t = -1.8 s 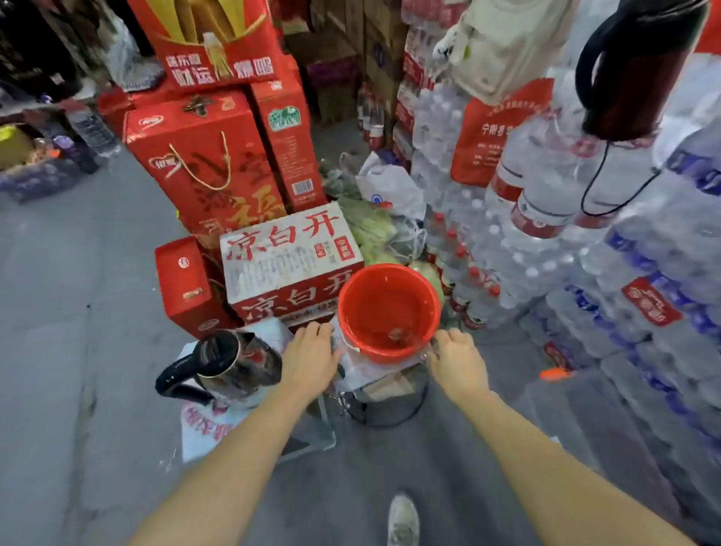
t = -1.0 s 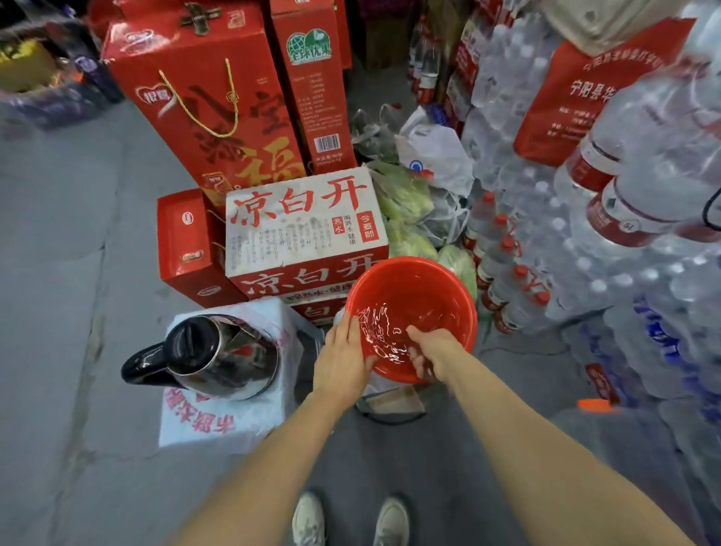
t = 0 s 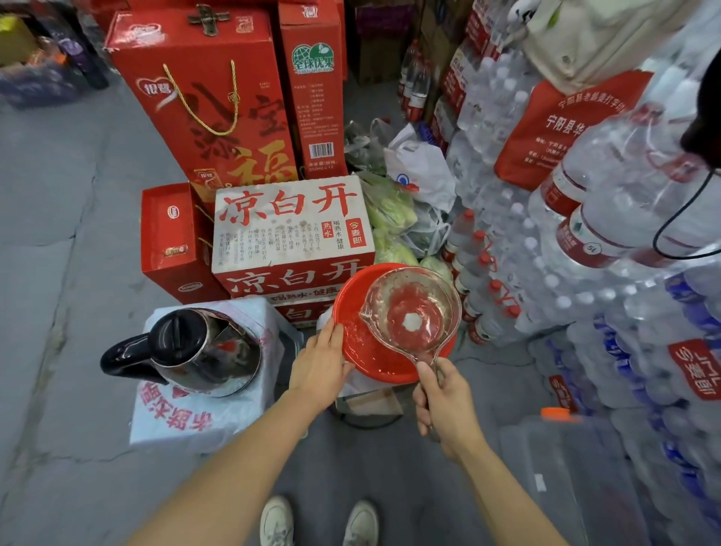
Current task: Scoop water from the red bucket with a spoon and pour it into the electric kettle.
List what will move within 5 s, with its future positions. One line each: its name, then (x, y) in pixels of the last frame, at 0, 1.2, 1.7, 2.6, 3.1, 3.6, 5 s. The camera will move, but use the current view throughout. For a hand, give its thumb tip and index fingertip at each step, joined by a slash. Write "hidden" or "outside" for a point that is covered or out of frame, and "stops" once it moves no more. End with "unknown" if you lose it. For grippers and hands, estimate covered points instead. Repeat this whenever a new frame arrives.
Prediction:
steel electric kettle with black lid and handle: (203, 352) (211, 352) (206, 353) (189, 358) stops
clear plastic water scoop: (412, 313) (377, 326) (367, 324) (240, 348) (185, 331) (184, 320) (193, 295)
left hand: (359, 358)/(341, 317) (186, 330)/(171, 314) (162, 319)/(165, 298) (103, 382)/(82, 309) (103, 382)/(71, 312) (107, 378)/(72, 310) (108, 376)/(74, 309)
right hand: (419, 362)/(414, 361) (392, 387)/(384, 397) (384, 384)/(375, 393) (267, 419)/(268, 397) (211, 394)/(202, 382) (210, 382)/(198, 372) (218, 362)/(219, 355)

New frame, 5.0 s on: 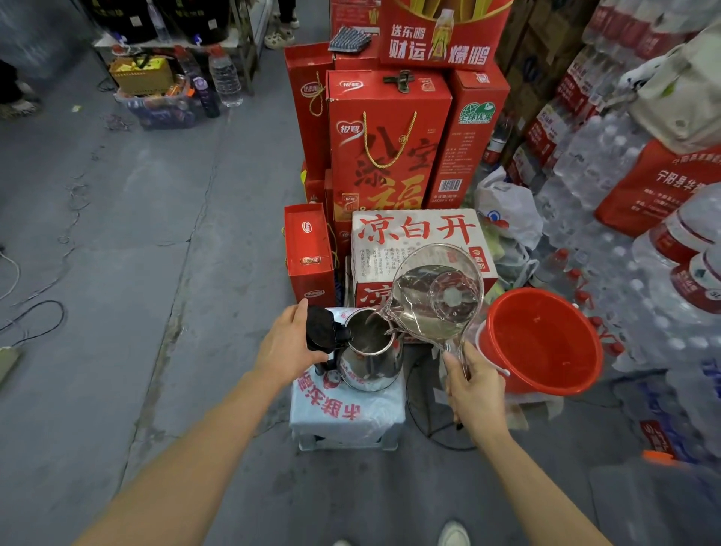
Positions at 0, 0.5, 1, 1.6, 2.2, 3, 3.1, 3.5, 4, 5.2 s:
clear plastic water scoop: (436, 293) (424, 292) (405, 293) (404, 304) (565, 344) (554, 343) (566, 340) (570, 328) (463, 320) (423, 299)
left hand: (329, 355)/(302, 297) (329, 354)/(304, 296) (329, 356)/(305, 298) (327, 359)/(309, 308) (324, 348)/(300, 311) (324, 348)/(298, 310) (323, 348)/(297, 309) (324, 353)/(296, 314) (323, 351)/(304, 306) (320, 348)/(306, 304)
right hand: (447, 350)/(443, 345) (438, 350)/(452, 323) (418, 369)/(431, 327) (419, 354)/(433, 321) (578, 374)/(588, 339) (571, 387)/(589, 370) (583, 388)/(599, 369) (593, 388)/(609, 359) (478, 384)/(497, 348) (436, 356)/(460, 318)

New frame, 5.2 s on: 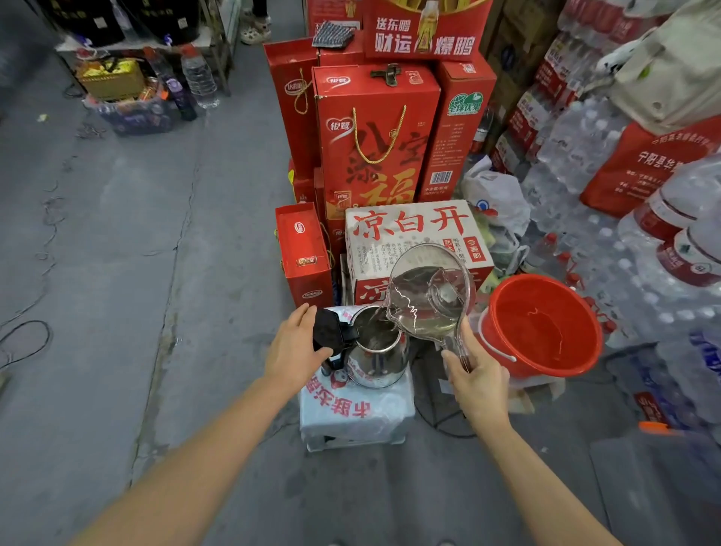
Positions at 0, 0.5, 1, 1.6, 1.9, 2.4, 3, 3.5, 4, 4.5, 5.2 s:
clear plastic water scoop: (430, 293) (416, 291) (397, 294) (398, 299) (515, 306) (539, 327) (552, 324) (513, 298) (435, 297) (426, 289) (417, 288)
right hand: (447, 348)/(470, 309) (436, 355)/(448, 312) (440, 369)/(426, 325) (427, 371)/(427, 324) (514, 363)/(556, 340) (569, 358)/(578, 324) (581, 365)/(596, 347) (566, 361)/(561, 321) (456, 350)/(475, 307) (448, 342)/(469, 301) (443, 349)/(452, 304)

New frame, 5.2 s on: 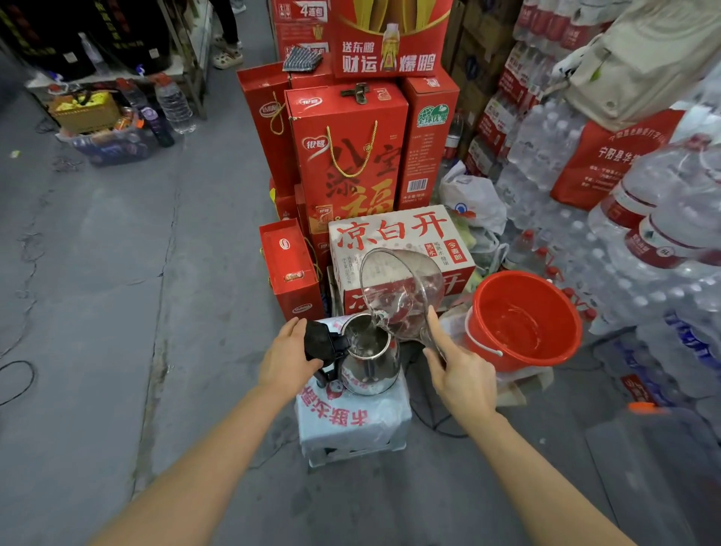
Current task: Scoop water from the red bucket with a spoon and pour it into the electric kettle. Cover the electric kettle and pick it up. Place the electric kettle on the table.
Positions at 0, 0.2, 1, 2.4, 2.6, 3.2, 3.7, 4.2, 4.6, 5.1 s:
steel electric kettle with black lid and handle: (367, 353) (368, 355) (377, 352) (370, 347) (368, 346) (365, 346) (370, 350) (451, 339) (635, 387) outside
clear plastic water scoop: (401, 293) (409, 302) (521, 322) stops
left hand: (320, 361)/(302, 317) (321, 361)/(303, 317) (323, 367)/(302, 329) (358, 367)/(368, 332) (365, 345)/(373, 317) (344, 363)/(335, 335) (359, 365)/(351, 334) (425, 346)/(425, 305) (612, 376)/(618, 318) outside
right hand: (429, 349)/(434, 305) (431, 354)/(448, 316) (529, 351)/(549, 344) (391, 368)/(389, 335) (388, 366)/(390, 335) (372, 366)/(402, 339) (373, 365)/(408, 335) (449, 358)/(500, 332) (619, 410)/(710, 402) outside

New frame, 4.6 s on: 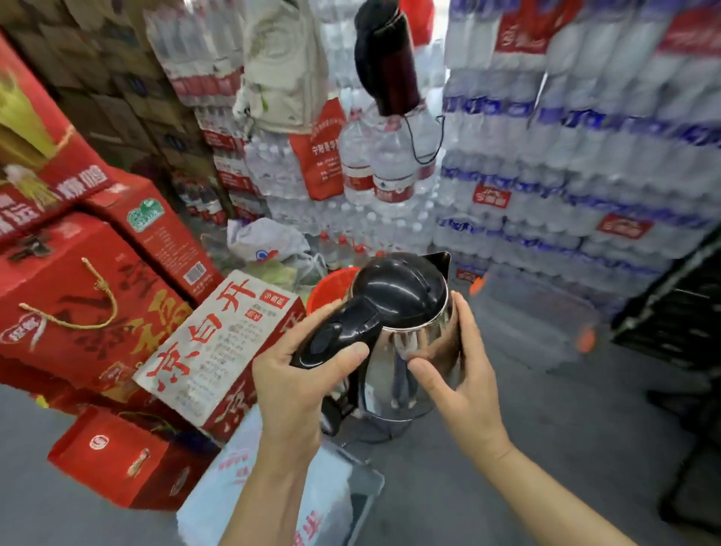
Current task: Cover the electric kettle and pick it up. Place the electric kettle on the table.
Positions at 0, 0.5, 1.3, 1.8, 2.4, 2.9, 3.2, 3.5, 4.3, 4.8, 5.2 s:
steel electric kettle with black lid and handle: (400, 335) outside hidden hidden hidden hidden hidden hidden hidden hidden hidden
left hand: (368, 356)/(345, 303) outside/(690, 343) unknown
right hand: (409, 357)/(450, 293) outside unknown

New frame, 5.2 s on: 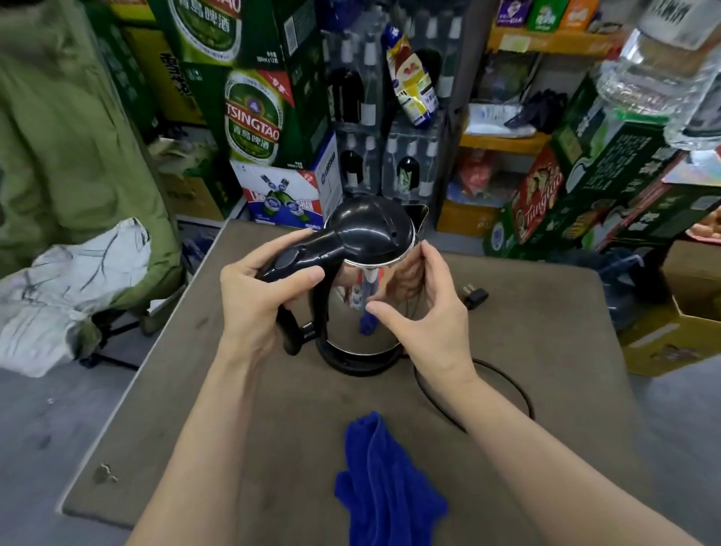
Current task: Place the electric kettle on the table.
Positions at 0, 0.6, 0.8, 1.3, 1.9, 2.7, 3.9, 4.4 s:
steel electric kettle with black lid and handle: (365, 276) (360, 284) (356, 290) (355, 279) (357, 287) (352, 276) (354, 297) (352, 293)
left hand: (323, 277)/(309, 230) (297, 278)/(289, 241) (284, 281)/(273, 268) (290, 250)/(281, 233) (293, 257)/(287, 239) (294, 242)/(289, 230) (292, 260)/(285, 259) (293, 247)/(292, 244)
right hand: (368, 304)/(420, 242) (404, 232)/(398, 218) (408, 241)/(400, 225) (415, 244)/(406, 230) (426, 253)/(416, 235) (403, 252)/(401, 233) (371, 327)/(421, 282) (365, 316)/(425, 281)

